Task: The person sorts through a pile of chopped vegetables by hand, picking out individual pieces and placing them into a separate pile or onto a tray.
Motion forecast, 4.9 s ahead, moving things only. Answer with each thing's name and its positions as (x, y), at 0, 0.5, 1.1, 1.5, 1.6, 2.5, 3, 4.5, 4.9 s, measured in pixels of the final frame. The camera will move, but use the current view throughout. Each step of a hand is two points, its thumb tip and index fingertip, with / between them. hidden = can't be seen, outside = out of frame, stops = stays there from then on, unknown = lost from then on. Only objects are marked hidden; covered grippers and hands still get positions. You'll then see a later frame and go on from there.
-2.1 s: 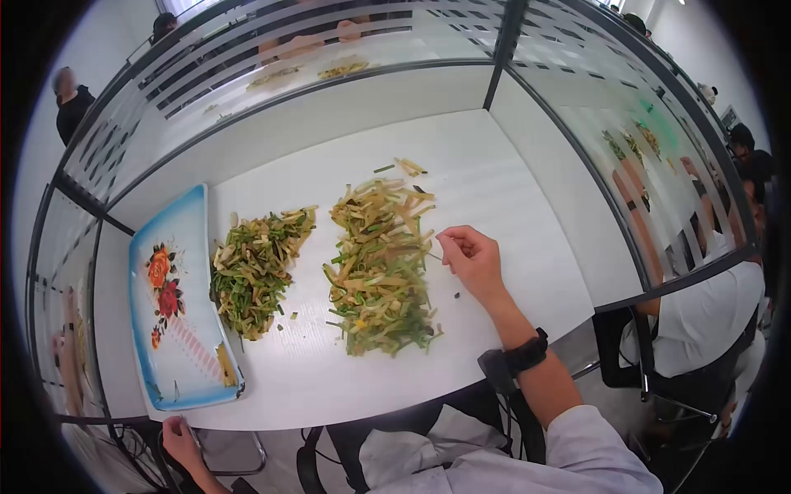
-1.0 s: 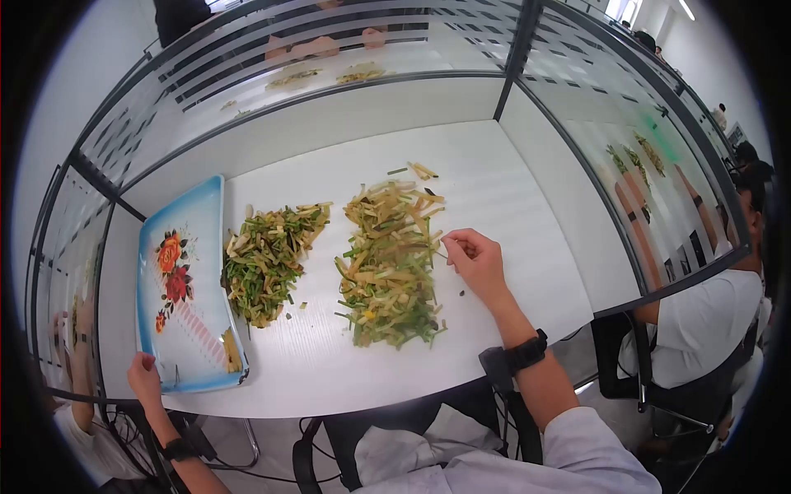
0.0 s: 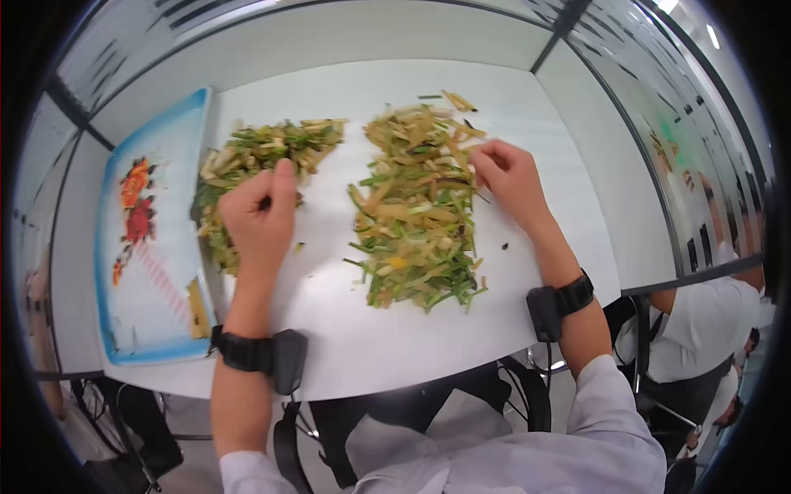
thin green vegetable strip: hidden hidden (489, 177) (447, 226) (447, 232) (430, 241) hidden hidden hidden
left hand: (284, 164)/(275, 205) (291, 170)/(278, 211) (343, 186)/(334, 203) (396, 234)/(404, 212) (403, 241)/(408, 226) (404, 245)/(404, 238) (394, 234)/(388, 232) (110, 330)/(99, 314) (114, 322)/(108, 319)
right hand: (471, 155)/(470, 163) (482, 170)/(482, 168) (486, 175)/(486, 172) (458, 234)/(456, 228) (458, 238)/(457, 231) (452, 263)/(452, 246) (452, 227)/(454, 221) (473, 170)/(471, 167) (470, 175)/(469, 171)

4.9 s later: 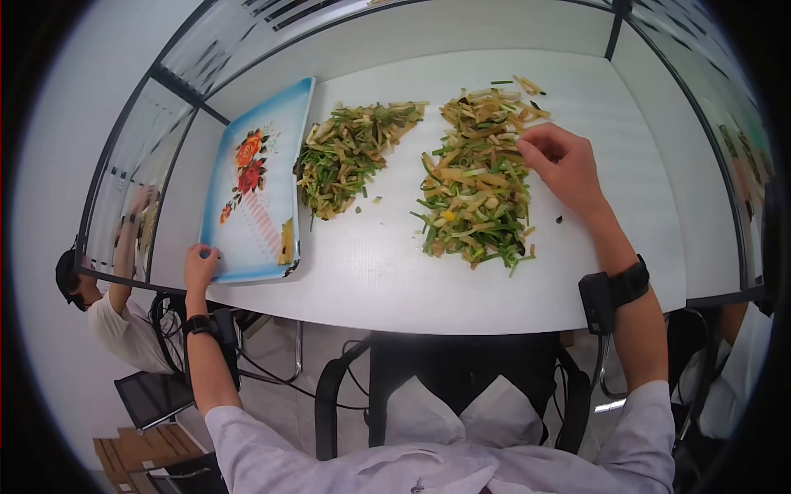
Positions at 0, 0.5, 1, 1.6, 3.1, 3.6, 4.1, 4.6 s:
left hand: (213, 253)/(208, 251) (213, 256)/(208, 254) (201, 260)/(194, 266) (323, 184)/(324, 176) (263, 222)/(261, 218) (198, 269)/(194, 268) (221, 230)/(218, 221) (395, 219)/(400, 199)
right hand: (520, 146)/(521, 143) (518, 147)/(521, 145) (520, 147)/(521, 145) (520, 146)/(523, 142) (530, 136)/(531, 134) (537, 132)/(537, 129) (532, 134)/(535, 131) (530, 137)/(531, 133)

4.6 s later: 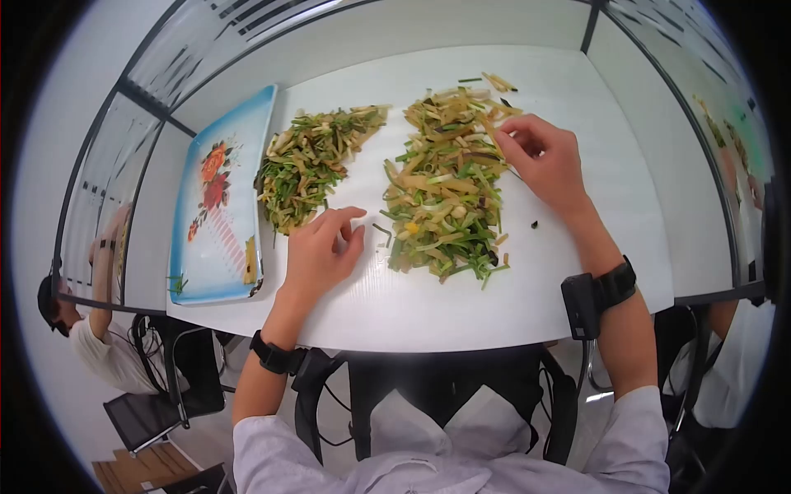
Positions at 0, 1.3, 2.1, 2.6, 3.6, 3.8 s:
curved green stem piece: (384, 232) (367, 205) (179, 282) hidden hidden hidden
dark-edged tan vegetable strip: hidden hidden hidden hidden (356, 240) (255, 261)
left hand: (357, 232)/(361, 211) (365, 224)/(360, 223) (166, 282)/(163, 277) (349, 254)/(353, 231) (354, 245)/(349, 236) (260, 266)/(253, 258)

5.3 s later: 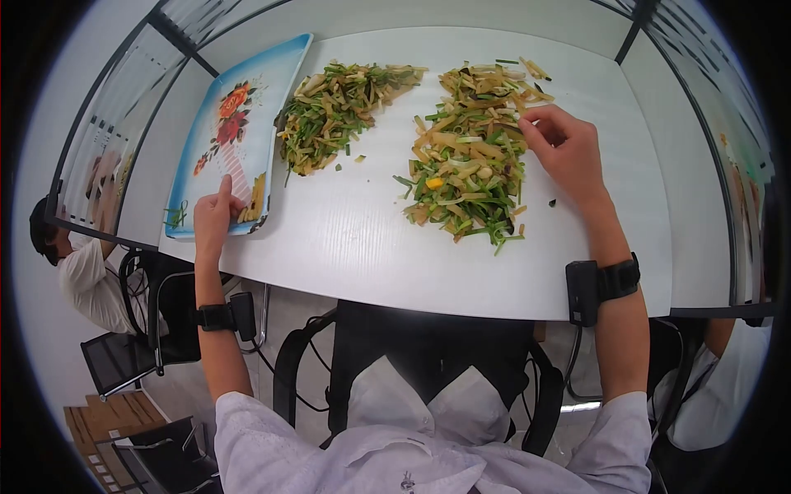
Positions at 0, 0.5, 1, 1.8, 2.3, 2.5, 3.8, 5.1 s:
small yellow vegetable chunk: (434, 183) (434, 183) (434, 183) (434, 183) (434, 183) (434, 184) (392, 196) hidden
left hand: (229, 178)/(238, 209) (233, 188)/(235, 190) (405, 211)/(401, 199) (398, 207)/(418, 179) (414, 192)/(418, 183) (413, 194)/(418, 184) (387, 214)/(394, 183) (399, 215)/(401, 200)

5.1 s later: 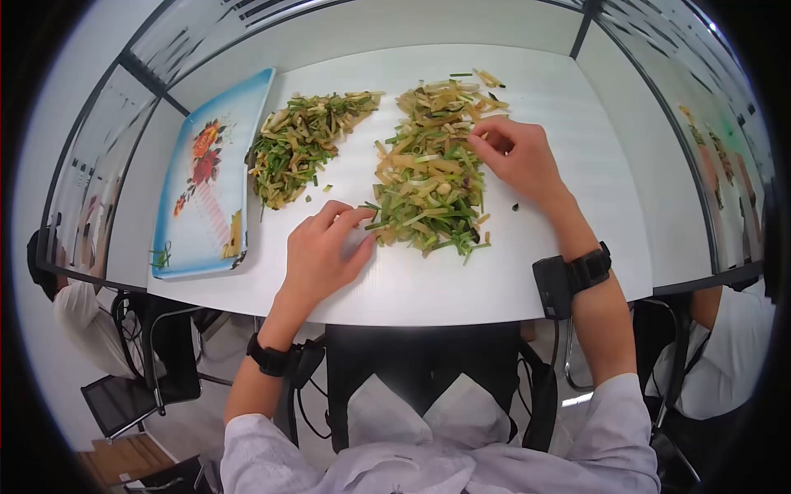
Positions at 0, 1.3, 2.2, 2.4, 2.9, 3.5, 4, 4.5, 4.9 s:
short green stem piece: (374, 226) (175, 243) (173, 250) (173, 250) (173, 250) (173, 250) hidden hidden hidden
left hand: (368, 238)/(368, 224) (163, 245)/(161, 241) (369, 238)/(370, 232) (364, 236)/(364, 234) (371, 244)/(367, 234) (363, 237)/(360, 234) (157, 251)/(153, 247) (160, 260)/(170, 245) (152, 257)/(154, 260)

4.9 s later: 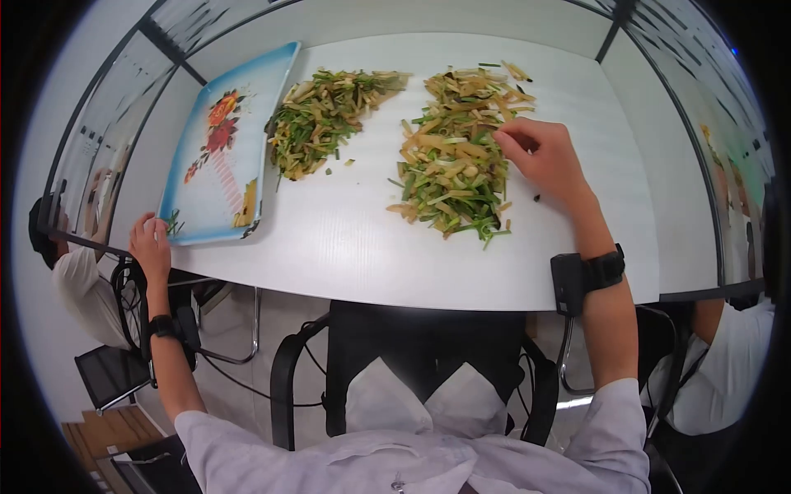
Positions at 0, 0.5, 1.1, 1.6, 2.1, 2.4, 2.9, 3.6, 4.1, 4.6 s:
small tan vegetable strip: (395, 207) (395, 207) (395, 207) (392, 203) (231, 214) (234, 212) (233, 228) hidden hidden hidden
left hand: (158, 225)/(160, 227) (396, 220)/(397, 202) (387, 214)/(387, 203) (382, 205)/(385, 200) (224, 212)/(222, 210) (225, 194)/(223, 195) (377, 233)/(375, 216) (401, 221)/(394, 214) (395, 220)/(385, 220) (392, 217)/(381, 214)

